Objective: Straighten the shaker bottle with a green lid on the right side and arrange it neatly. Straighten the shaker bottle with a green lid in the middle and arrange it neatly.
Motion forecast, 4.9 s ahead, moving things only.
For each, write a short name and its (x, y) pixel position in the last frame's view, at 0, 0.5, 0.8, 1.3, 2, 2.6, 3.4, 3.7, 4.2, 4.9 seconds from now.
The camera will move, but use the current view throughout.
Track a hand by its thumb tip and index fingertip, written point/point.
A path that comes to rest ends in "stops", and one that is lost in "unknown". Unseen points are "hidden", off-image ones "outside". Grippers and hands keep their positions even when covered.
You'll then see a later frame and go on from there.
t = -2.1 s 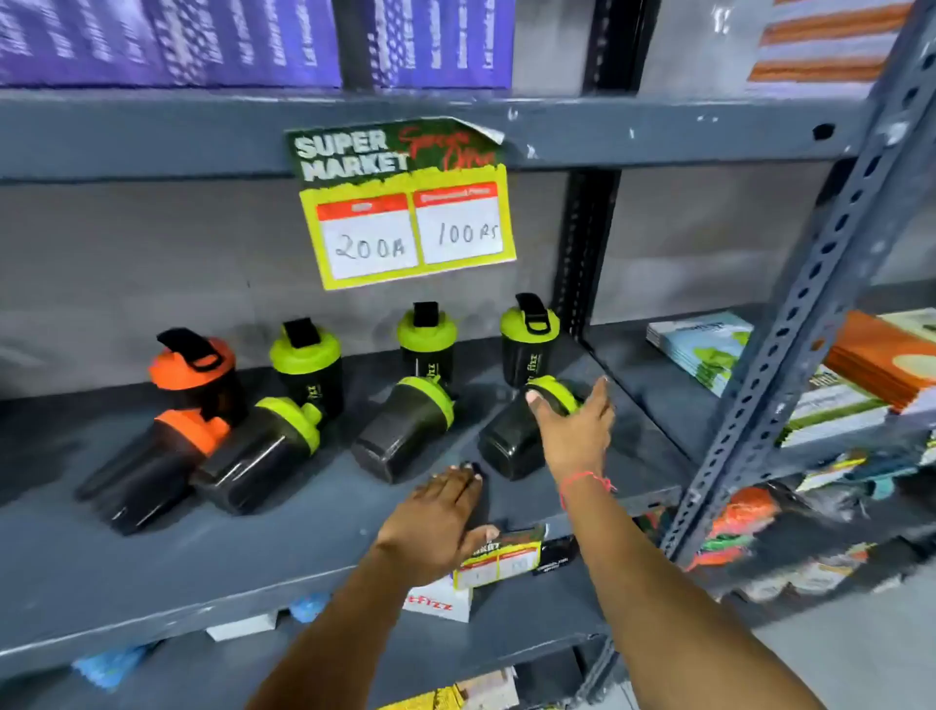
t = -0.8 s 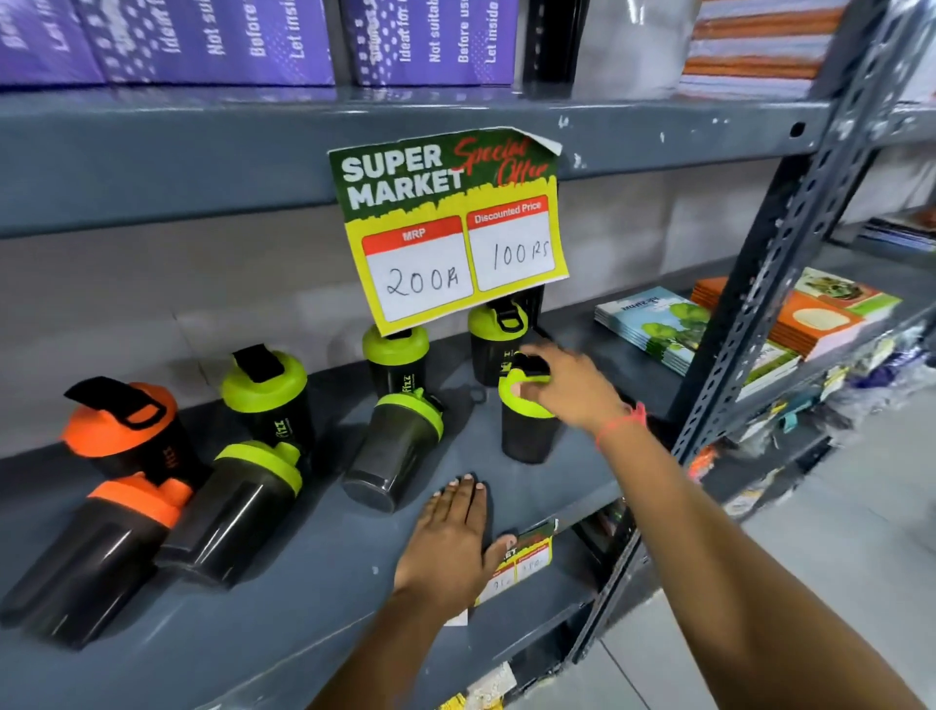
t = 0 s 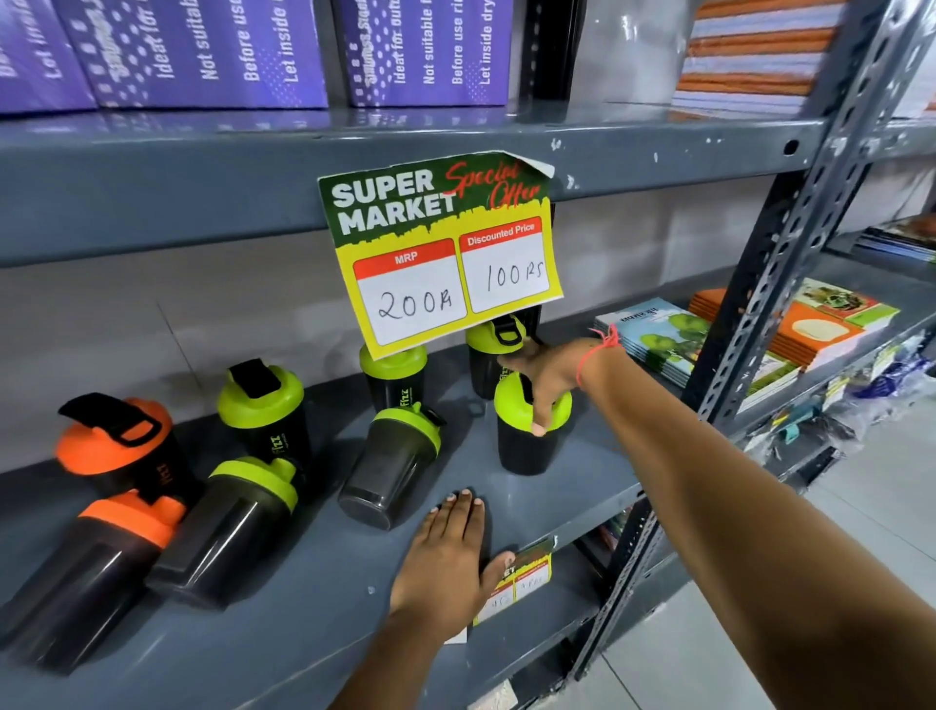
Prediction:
black shaker bottle with green lid: (529, 425) (529, 424) (530, 421) (538, 419) (547, 408) stops
black shaker bottle with green lid: (390, 467) (390, 467) (390, 467) (390, 467) (388, 465) (408, 439) (412, 455) (418, 455) (408, 462) (398, 455)
left hand: (511, 555)/(477, 481) (516, 552)/(477, 481) (514, 561)/(476, 483) (470, 575)/(428, 546) (365, 595)/(338, 586) (368, 600)/(340, 598) (361, 638)/(342, 530) (367, 620)/(341, 530) (339, 640)/(330, 544) outside/(166, 680)
right hand: (536, 435)/(506, 358) (537, 438)/(520, 370) (531, 437)/(519, 367) (512, 415)/(534, 376) (355, 433)/(421, 416) (418, 490)/(447, 430) (409, 464)/(385, 390) (417, 466)/(384, 376) (356, 421)/(364, 347) (217, 483)/(300, 450)

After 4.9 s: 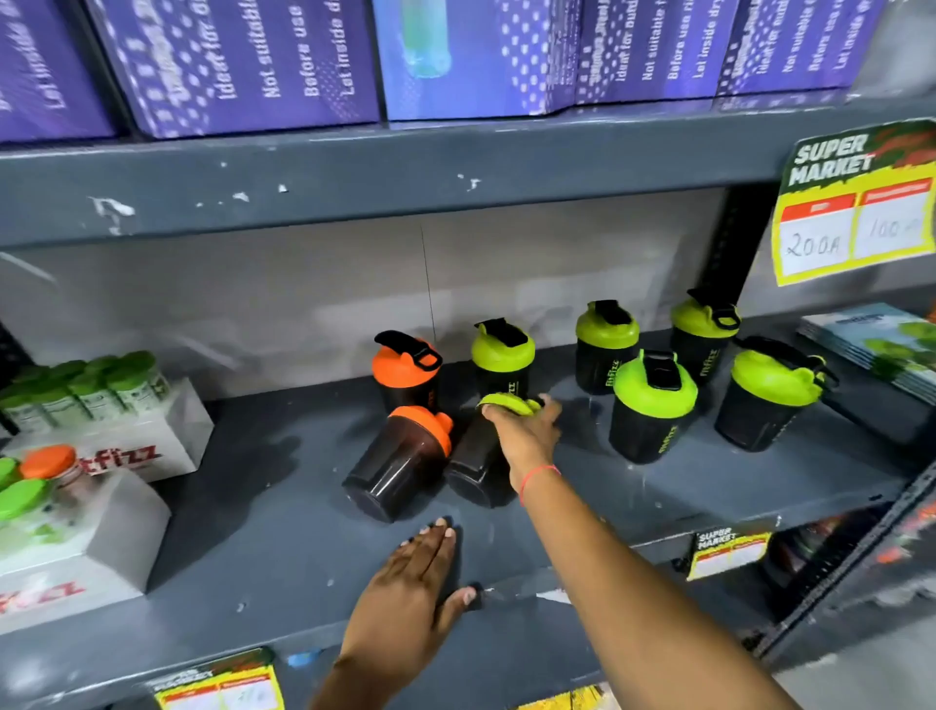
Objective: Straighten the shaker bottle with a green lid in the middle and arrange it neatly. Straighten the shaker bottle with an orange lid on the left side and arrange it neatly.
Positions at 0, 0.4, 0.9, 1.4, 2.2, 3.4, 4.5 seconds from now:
black shaker bottle with green lid: (490, 449) (501, 433) (501, 446) (513, 440) (537, 452) (518, 448) (518, 448)
black shaker bottle with orange lid: (398, 463) (398, 463) (398, 463) (398, 463) (398, 463) (399, 464) (426, 467)
left hand: (469, 572)/(445, 549) (469, 572)/(448, 537) (466, 569)/(447, 544) (464, 564)/(446, 544) (470, 572)/(448, 547) (336, 589)/(320, 562) (328, 616)/(335, 514)
right hand: (486, 408)/(538, 396) (481, 444)/(519, 389) (504, 413)/(547, 354) (500, 438)/(499, 352) (503, 432)/(535, 391) (380, 419)/(452, 408) (415, 427)/(440, 401)

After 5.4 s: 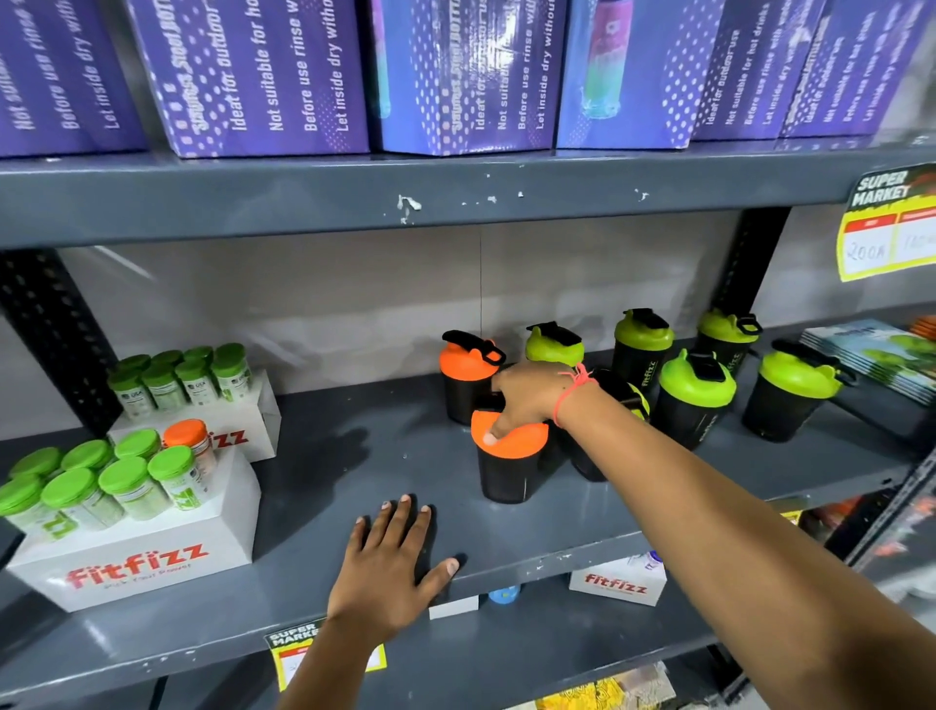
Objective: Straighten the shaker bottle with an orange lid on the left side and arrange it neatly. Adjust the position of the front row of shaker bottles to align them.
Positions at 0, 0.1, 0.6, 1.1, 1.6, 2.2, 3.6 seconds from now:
left hand: (450, 563)/(426, 492) (450, 563)/(426, 492) (450, 562)/(425, 491) (459, 535)/(420, 485) (502, 519)/(483, 464) (605, 491)/(574, 450) (802, 451)/(766, 425)
right hand: (497, 432)/(524, 419) (488, 422)/(527, 419) (480, 434)/(506, 398) (490, 379)/(513, 360) (536, 506)/(511, 460) (637, 483)/(634, 444) (839, 446)/(833, 422)

